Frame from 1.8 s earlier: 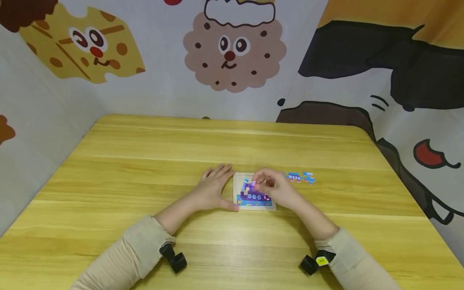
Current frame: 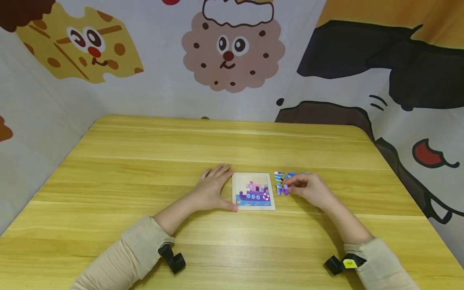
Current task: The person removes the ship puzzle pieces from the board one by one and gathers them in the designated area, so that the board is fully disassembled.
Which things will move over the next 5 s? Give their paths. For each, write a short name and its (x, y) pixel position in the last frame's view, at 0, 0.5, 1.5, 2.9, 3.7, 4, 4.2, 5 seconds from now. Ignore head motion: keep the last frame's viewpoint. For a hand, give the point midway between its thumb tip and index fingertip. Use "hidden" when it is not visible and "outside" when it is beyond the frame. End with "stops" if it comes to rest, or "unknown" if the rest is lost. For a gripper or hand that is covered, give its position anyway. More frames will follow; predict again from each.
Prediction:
right hand: (288, 188) (288, 190) (283, 186) (254, 189) stops

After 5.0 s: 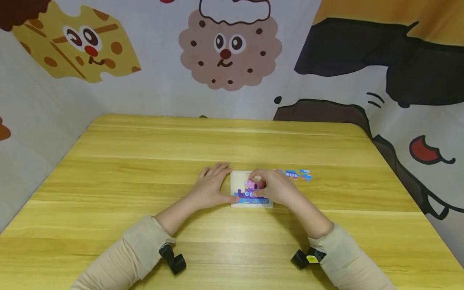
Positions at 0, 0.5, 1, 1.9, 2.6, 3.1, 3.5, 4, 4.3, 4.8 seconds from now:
pink ship cabin puzzle piece: (251, 187) (251, 187) (251, 187) (254, 187) (267, 183) (284, 184) (295, 187) stops
right hand: (252, 188) (252, 188) (252, 187) (257, 184) (271, 178) (288, 178) (298, 181) stops

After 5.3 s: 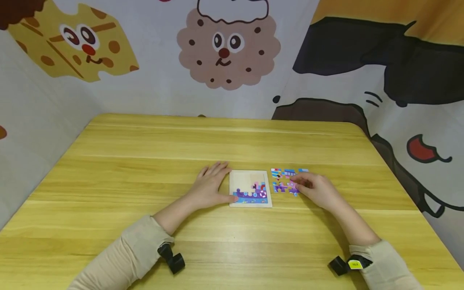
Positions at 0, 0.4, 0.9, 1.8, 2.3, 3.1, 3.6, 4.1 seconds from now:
right hand: (296, 184) (297, 182) (285, 180) (264, 188) (261, 189) stops

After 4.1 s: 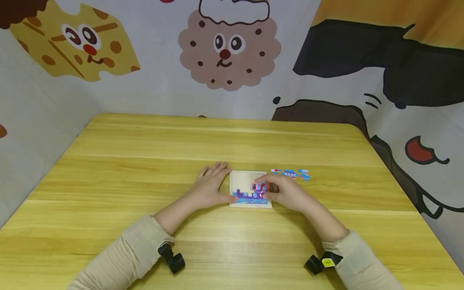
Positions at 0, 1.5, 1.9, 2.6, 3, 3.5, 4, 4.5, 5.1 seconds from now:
pink, purple and blue edge puzzle piece: (260, 187) (276, 186) (293, 185) (309, 186) stops
right hand: (260, 190) (277, 185) (293, 185) (310, 186) (312, 188) (310, 189) (310, 189) (311, 184) (292, 184)

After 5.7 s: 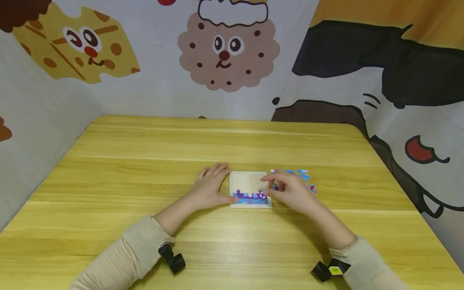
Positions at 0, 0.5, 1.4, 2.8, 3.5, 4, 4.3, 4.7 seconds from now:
blue corner puzzle piece with orange spot: (239, 197) (239, 197) (240, 198) (240, 198) (240, 197) (241, 198) (243, 199) (256, 200)
right hand: (264, 188) (250, 193) (243, 197) (243, 198) (244, 196) (243, 194) (246, 195) (259, 196)

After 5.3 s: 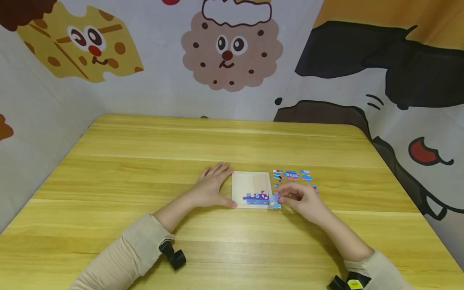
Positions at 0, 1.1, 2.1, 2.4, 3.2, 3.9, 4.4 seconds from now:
blue corner puzzle piece with orange spot: (275, 201) (285, 205) (285, 206) (284, 209) (284, 209) hidden hidden
right hand: (279, 198) (287, 202) (286, 202) (285, 199) (265, 198) (258, 200) (258, 202)

